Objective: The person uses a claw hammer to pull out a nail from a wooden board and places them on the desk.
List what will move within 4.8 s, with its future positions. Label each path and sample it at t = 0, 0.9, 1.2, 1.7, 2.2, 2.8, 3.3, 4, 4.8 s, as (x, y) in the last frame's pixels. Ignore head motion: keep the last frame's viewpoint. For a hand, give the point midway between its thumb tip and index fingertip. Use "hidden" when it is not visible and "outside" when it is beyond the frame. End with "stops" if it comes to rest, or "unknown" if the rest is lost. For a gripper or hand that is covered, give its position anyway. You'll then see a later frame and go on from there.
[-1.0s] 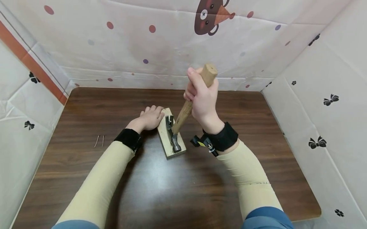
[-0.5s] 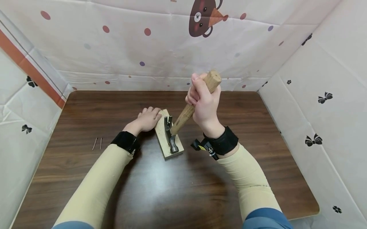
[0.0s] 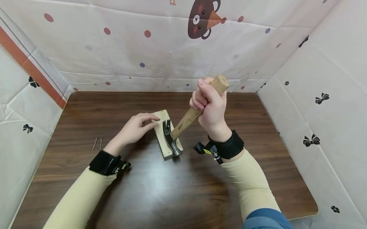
claw hammer with wooden handle: (187, 120) (190, 131) (188, 132) (187, 133) (188, 133) (190, 135) (192, 136) (170, 127) (149, 127)
thin metal nail: (166, 124) (161, 133) (160, 134) (156, 128) (82, 135) (89, 141) (89, 141) (88, 145) (88, 145)
left hand: (159, 122) (160, 141) (158, 138) (151, 132) (81, 142) (82, 150) (82, 148) (177, 133) (159, 136)
right hand: (204, 89) (207, 100) (204, 103) (201, 106) (199, 105) (200, 108) (204, 108) (165, 93) (181, 70)

